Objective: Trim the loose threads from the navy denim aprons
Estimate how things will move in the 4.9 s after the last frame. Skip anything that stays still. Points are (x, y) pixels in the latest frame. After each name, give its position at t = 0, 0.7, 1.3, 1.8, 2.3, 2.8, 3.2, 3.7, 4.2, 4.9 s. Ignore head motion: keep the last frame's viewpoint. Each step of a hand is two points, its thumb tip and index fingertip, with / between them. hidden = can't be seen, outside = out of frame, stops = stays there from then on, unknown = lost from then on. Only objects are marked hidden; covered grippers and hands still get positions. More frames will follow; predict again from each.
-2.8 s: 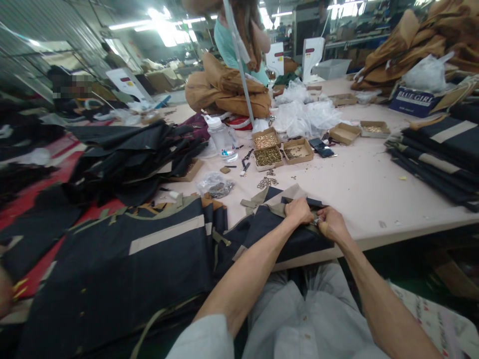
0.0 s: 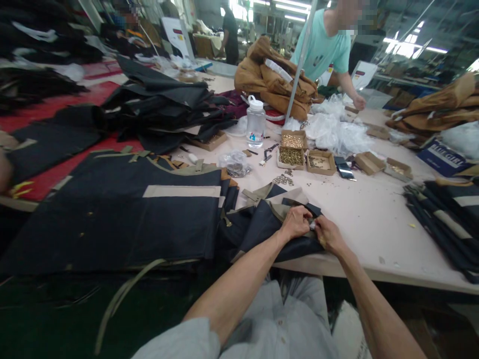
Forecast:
left hand: (305, 220)/(312, 218) (301, 219)/(308, 217) (304, 227)/(307, 223) (302, 227)/(304, 223) unknown
right hand: (317, 226)/(315, 227) (313, 224)/(313, 223) (314, 226)/(315, 224) (316, 203)/(316, 201) (292, 186)/(290, 185) (297, 199)/(295, 198) (304, 219)/(303, 217) (306, 219)/(304, 216) (305, 219)/(303, 219) (308, 218)/(305, 214)

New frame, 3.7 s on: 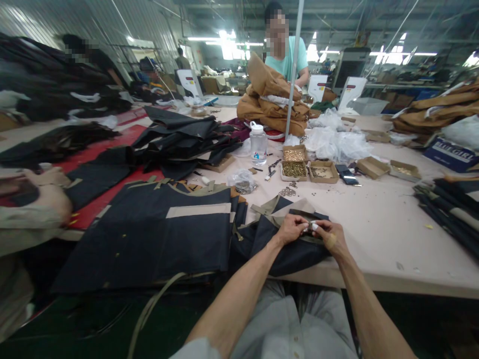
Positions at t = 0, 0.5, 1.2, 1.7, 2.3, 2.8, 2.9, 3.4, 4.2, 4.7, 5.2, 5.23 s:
left hand: (309, 226)/(309, 226) (312, 228)/(310, 227) (310, 228)/(312, 223) (308, 232)/(311, 228) (300, 220)/(302, 221) (311, 223)/(309, 223) (312, 224)/(309, 224) (314, 231)/(313, 232) (315, 230)/(314, 231) (319, 235)/(319, 233) stops
right hand: (314, 226)/(312, 224) (313, 226)/(312, 227) (316, 225)/(314, 222) (314, 231)/(314, 231) (313, 234)/(310, 229) (319, 230)/(314, 227) (319, 231)/(314, 229) (322, 231)/(319, 225) (328, 239)/(328, 235) (327, 239)/(325, 237) stops

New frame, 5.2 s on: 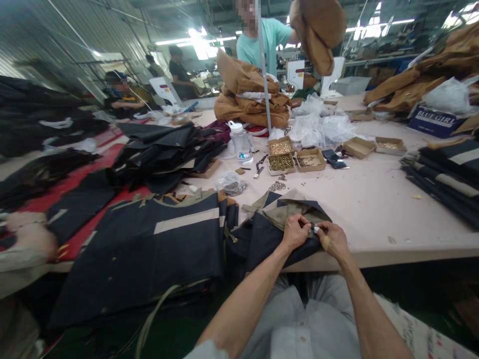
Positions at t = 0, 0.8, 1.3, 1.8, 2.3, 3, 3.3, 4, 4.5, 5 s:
left hand: (309, 225)/(308, 224) (308, 227)/(308, 226) (307, 227)/(308, 226) (308, 227)/(309, 226) (307, 225)/(309, 224) (296, 218)/(295, 215) (295, 217)/(293, 215) (295, 222)/(298, 215) (299, 220)/(298, 219) unknown
right hand: (319, 230)/(316, 227) (315, 229)/(312, 229) (313, 229)/(310, 227) (314, 227)/(314, 226) (310, 223)/(313, 223) (304, 222)/(302, 219) (303, 223)/(300, 219) (307, 222)/(306, 221) stops

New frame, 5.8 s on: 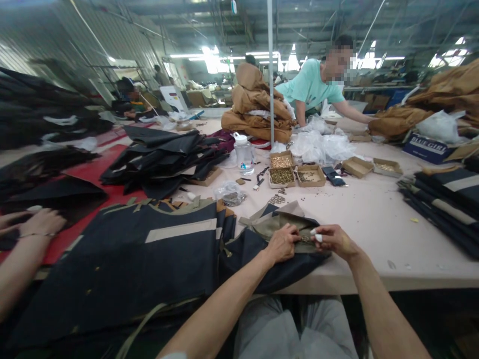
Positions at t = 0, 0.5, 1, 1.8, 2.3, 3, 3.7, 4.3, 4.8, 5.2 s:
navy denim apron with olive lining and beige strips: (277, 249) (275, 248) (275, 248) (277, 251) (275, 252) (275, 250) (278, 252) (287, 251) (298, 207) (295, 228)
left hand: (294, 243)/(303, 241) (292, 244)/(300, 241) (293, 244)/(301, 241) (293, 243)/(300, 240) (292, 242)/(300, 239) (290, 237)/(296, 235) (299, 233)/(285, 210) (288, 211)/(286, 208) (272, 208)/(268, 204) (268, 261)/(266, 256)
right hand: (318, 235)/(314, 231) (305, 201)/(304, 199) (306, 203)/(306, 203) (306, 240)/(304, 240) (305, 238)/(305, 238) (303, 237)/(306, 234) (328, 241)/(328, 236) (322, 250)/(328, 241) (344, 212)/(337, 208) (331, 204)/(331, 190)

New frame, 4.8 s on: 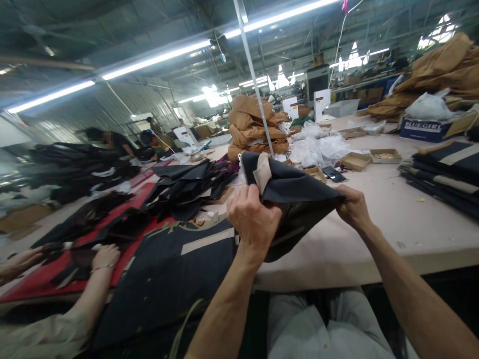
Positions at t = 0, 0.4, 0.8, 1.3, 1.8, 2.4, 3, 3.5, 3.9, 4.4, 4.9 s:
navy denim apron with olive lining and beige strips: (290, 201) (296, 221) (289, 222) (291, 231) (296, 229) (283, 231) (283, 234) (282, 237) stops
left hand: (266, 203)/(263, 201) (277, 250)/(275, 247) (264, 241)/(268, 243) (275, 255)/(278, 240) (296, 249)/(296, 254) (313, 234)/(314, 230) (315, 241)/(313, 239) (317, 238)/(315, 237) (317, 238)/(313, 234) (313, 239)/(314, 236) (310, 237)/(315, 235)
right hand: (333, 200)/(328, 198) (324, 196)/(323, 185) (330, 215)/(329, 212) (324, 203)/(318, 198) (328, 231)/(330, 239) (316, 224)/(324, 239) (327, 247)/(323, 243) (329, 243)/(326, 242) (328, 244)/(325, 242) (334, 239)/(337, 233) (335, 226)/(329, 224)

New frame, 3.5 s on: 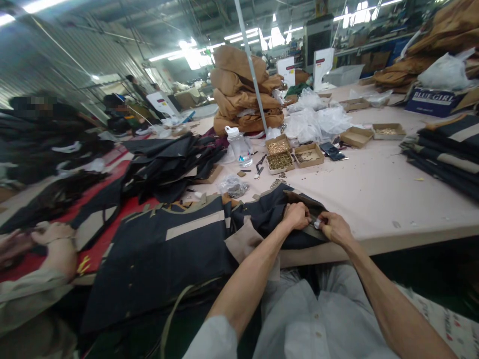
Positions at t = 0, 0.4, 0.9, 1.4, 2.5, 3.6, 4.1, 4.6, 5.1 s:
left hand: (311, 220)/(309, 219) (310, 221)/(306, 215) (306, 221)/(307, 218) (303, 219)/(308, 217) (302, 226)/(306, 218) stops
right hand: (322, 225)/(319, 224) (321, 225)/(318, 224) (328, 221)/(331, 214) (329, 207)/(323, 206) (300, 179)/(301, 180) (316, 219)/(315, 220) (315, 217)/(314, 217) (314, 218)/(312, 214) (286, 182)/(292, 185)

